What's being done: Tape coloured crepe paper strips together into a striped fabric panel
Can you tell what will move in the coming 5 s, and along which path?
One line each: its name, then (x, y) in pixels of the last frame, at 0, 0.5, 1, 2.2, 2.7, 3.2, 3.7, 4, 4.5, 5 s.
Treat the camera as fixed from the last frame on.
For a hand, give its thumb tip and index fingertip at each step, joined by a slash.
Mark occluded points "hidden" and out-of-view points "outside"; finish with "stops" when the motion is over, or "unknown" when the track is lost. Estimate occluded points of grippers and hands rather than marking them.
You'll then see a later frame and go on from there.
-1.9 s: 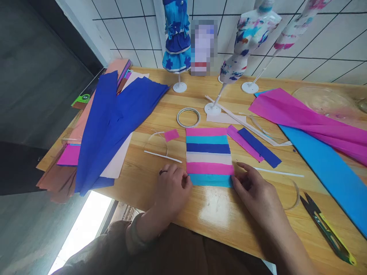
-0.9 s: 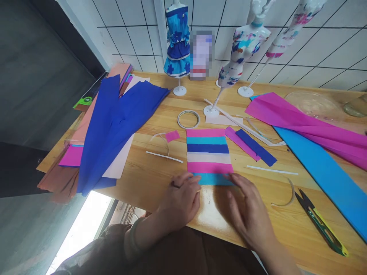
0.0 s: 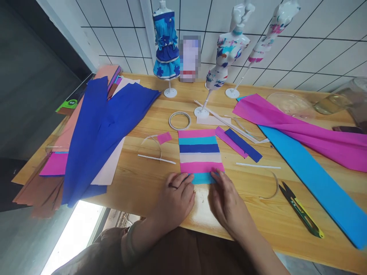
straight white double-sided tape strip: (258, 166) (258, 166) (258, 166) (258, 166) (258, 166) (250, 166) (251, 173) (251, 208) (221, 207) (219, 232)
curled tape backing strip: (276, 189) (276, 189) (276, 189) (237, 194) (202, 219) (204, 218) (135, 149) (135, 150) (139, 148) (139, 148)
left hand: (193, 194)/(196, 189) (192, 194)/(195, 190) (232, 230)/(224, 236) (244, 221)/(246, 216) (137, 160)/(132, 146) (197, 201)/(192, 203) (128, 156)/(130, 151) (124, 148)/(128, 147) (179, 202)/(173, 187) (202, 214)/(200, 215)
right hand: (216, 193)/(218, 171) (265, 205)/(271, 188) (348, 241)/(321, 227) (253, 233)/(265, 215) (269, 168)/(259, 154) (269, 172)/(257, 157) (272, 176)/(259, 156) (283, 222)/(266, 190) (241, 226)/(236, 200) (242, 243)/(236, 218)

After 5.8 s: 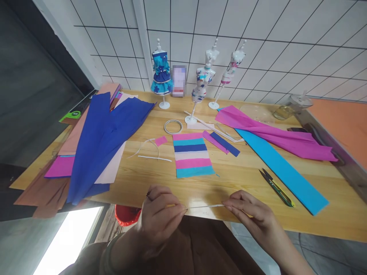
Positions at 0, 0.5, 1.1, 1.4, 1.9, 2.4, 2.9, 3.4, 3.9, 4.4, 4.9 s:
straight white double-sided tape strip: (205, 206) (204, 199) (198, 182) (197, 177) (197, 173) (197, 173) (197, 174) (197, 174) (197, 174) (196, 174) (191, 175)
left hand: (181, 207)/(187, 210) (180, 199)/(183, 201) (177, 183)/(178, 188) (176, 179)/(176, 185) (176, 178)/(177, 182) (176, 175)/(176, 180) (177, 176)/(177, 180) (177, 176)/(176, 181) (178, 176)/(177, 180) (177, 176)/(176, 180) (169, 184)/(180, 176)
right hand: (232, 210)/(220, 204) (227, 203)/(226, 206) (219, 183)/(217, 180) (217, 176)/(220, 174) (214, 170)/(218, 170) (214, 170)/(217, 169) (214, 171)/(217, 169) (215, 172)/(216, 169) (215, 172)/(214, 169) (215, 173)/(215, 168) (206, 184)/(203, 175)

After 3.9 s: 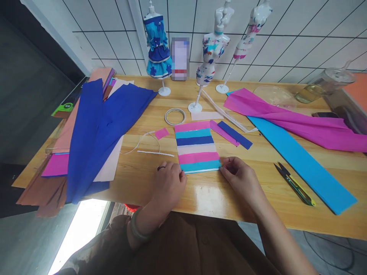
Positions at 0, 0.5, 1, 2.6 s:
left hand: (181, 172)/(180, 177) (180, 173)/(179, 176) (172, 183)/(183, 174) (167, 179)/(178, 173)
right hand: (223, 168)/(221, 164) (223, 168)/(222, 162) (213, 183)/(210, 173) (233, 179)/(231, 170)

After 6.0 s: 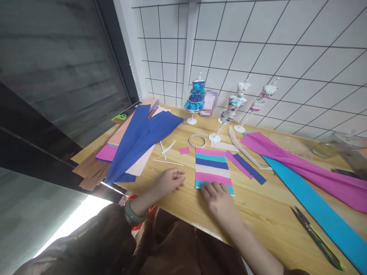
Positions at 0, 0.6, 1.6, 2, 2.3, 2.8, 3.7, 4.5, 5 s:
left hand: (186, 178)/(185, 175) (205, 187)/(202, 191) (193, 182)/(189, 185) (199, 184)/(195, 190) (198, 185)/(195, 191) (199, 188)/(196, 194) (199, 191)/(198, 193) (199, 190)/(198, 191) (198, 191)/(197, 196)
right hand: (206, 191)/(204, 194) (210, 194)/(206, 191) (267, 179)/(262, 175) (215, 191)/(211, 190) (203, 188)/(200, 192) (203, 188)/(200, 193) (202, 188)/(201, 195) (203, 189)/(200, 194) (203, 189)/(199, 192)

